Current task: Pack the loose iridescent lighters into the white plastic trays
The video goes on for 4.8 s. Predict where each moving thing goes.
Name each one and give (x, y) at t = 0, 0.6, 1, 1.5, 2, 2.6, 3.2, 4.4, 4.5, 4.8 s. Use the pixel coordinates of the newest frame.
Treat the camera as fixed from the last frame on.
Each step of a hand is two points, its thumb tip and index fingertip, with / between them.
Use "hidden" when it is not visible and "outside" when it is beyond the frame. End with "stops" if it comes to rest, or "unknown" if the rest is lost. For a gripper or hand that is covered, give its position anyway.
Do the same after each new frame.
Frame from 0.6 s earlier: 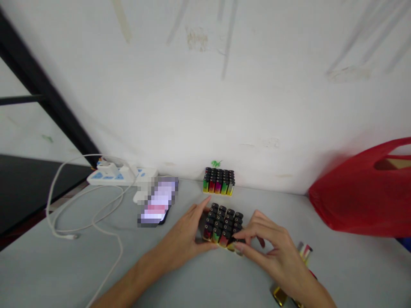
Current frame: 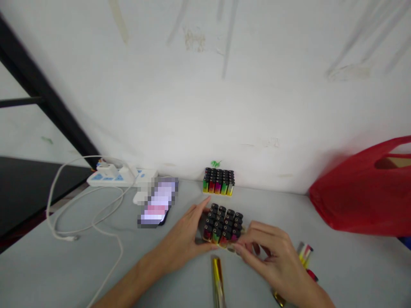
silver-gold iridescent lighter: (218, 281) (220, 298) (230, 255) (237, 247) (234, 242) (221, 248) stops
yellow-gold iridescent lighter: (306, 254) (306, 254) (306, 254) (306, 254) (306, 254) (305, 262) (272, 220) (264, 233) (263, 235) (261, 231)
left hand: (217, 246)/(212, 198) (220, 246)/(212, 198) (218, 245)/(212, 197) (219, 246)/(213, 197) (218, 246)/(213, 197) (216, 247)/(212, 198) (215, 253)/(211, 197) (221, 269)/(212, 199) (221, 268)/(212, 200) (222, 275)/(213, 200)
right hand: (234, 248)/(235, 258) (218, 307)/(219, 300) (231, 266)/(233, 264) (236, 250)/(234, 250) (234, 247)/(231, 238) (300, 243)/(320, 268) (264, 200)/(256, 206) (254, 214)/(255, 224) stops

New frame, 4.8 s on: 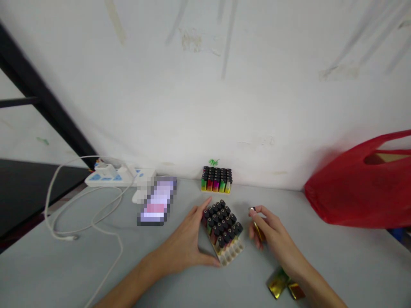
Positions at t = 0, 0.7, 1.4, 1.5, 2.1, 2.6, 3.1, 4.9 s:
yellow-gold iridescent lighter: (258, 226) (260, 221) (260, 222) (260, 222) (260, 225) (259, 226) (247, 228) (227, 255)
right hand: (249, 209)/(249, 220) (254, 208)/(262, 235) (253, 210)/(261, 236) (253, 210)/(261, 236) (253, 214)/(261, 237) (256, 207)/(247, 218) (245, 216)/(247, 228) (232, 251)/(229, 246)

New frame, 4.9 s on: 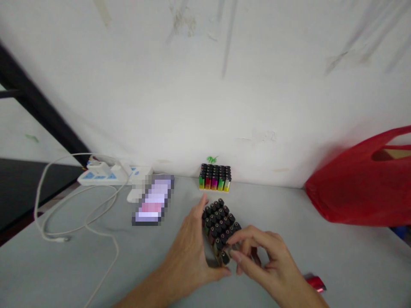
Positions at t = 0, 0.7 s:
yellow-gold iridescent lighter: (225, 256) (216, 249)
left hand: (231, 270)/(202, 199) (220, 270)/(201, 191)
right hand: (230, 253)/(227, 247) (284, 301)/(272, 268)

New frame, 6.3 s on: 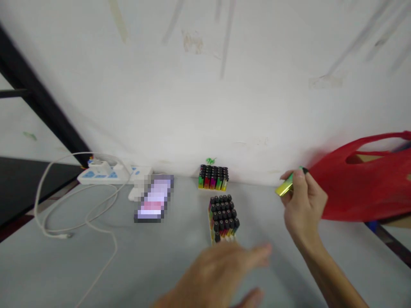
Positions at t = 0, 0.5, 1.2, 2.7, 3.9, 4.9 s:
green-gold iridescent lighter: (290, 183) (259, 203) (251, 210) (256, 207) (254, 208) (252, 205)
red-gold iridescent lighter: hidden (263, 222) (255, 228) stops
left hand: (245, 263)/(259, 237) (194, 193)/(199, 214) (205, 209)/(210, 186) (221, 262)/(213, 190) (223, 262)/(215, 191) (218, 259)/(213, 189)
right hand: (293, 174)/(281, 184) (256, 188)/(247, 196) (246, 193)/(242, 202) (252, 196)/(257, 218) (250, 195)/(254, 218) (254, 193)/(243, 196)

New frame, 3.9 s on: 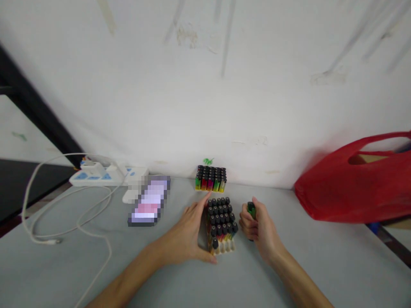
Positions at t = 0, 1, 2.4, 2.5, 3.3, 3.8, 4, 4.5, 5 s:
white plastic tray of lighters: (221, 225) (222, 224) (218, 217) (218, 217) (219, 218) stops
green-gold iridescent lighter: (252, 210) (249, 208) (218, 240) stops
red-gold iridescent lighter: (252, 237) (252, 234) (249, 222) (249, 222) (249, 226) (251, 209) (251, 204) (247, 210) (248, 216)
left hand: (220, 267)/(212, 192) (215, 264)/(209, 190) (217, 253)/(206, 189) (217, 254)/(206, 189) (215, 255)/(207, 188) (215, 255)/(209, 189) (215, 256)/(209, 188) (212, 254)/(208, 190) (210, 259)/(209, 189)
right hand: (248, 197)/(252, 221) (252, 195)/(241, 197) (217, 247)/(217, 238) (218, 247)/(216, 237) (247, 217)/(253, 228) (247, 197)/(254, 206) (249, 196)/(247, 198) (246, 198)/(237, 215) (244, 199)/(252, 226)

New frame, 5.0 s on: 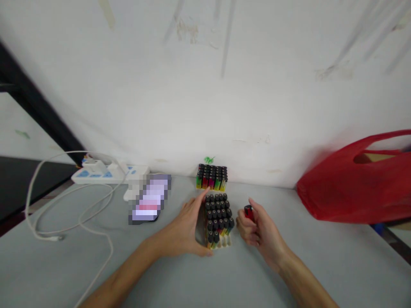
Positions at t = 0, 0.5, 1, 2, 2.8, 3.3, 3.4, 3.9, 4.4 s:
red-gold iridescent lighter: (249, 215) (250, 215) (253, 213) (250, 214) (251, 214) (249, 211) (248, 209) (230, 235) (224, 241)
left hand: (211, 258)/(209, 188) (212, 259)/(209, 188) (212, 260)/(209, 188) (213, 222)/(218, 194) (218, 239)/(216, 192) (218, 233)/(218, 193) stops
right hand: (245, 198)/(253, 225) (245, 200)/(255, 226) (247, 204)/(254, 225) (245, 200)/(252, 224) (246, 205)/(253, 225) (252, 197)/(239, 203) (250, 199)/(240, 200) (230, 239)/(225, 231) (227, 250)/(220, 241)

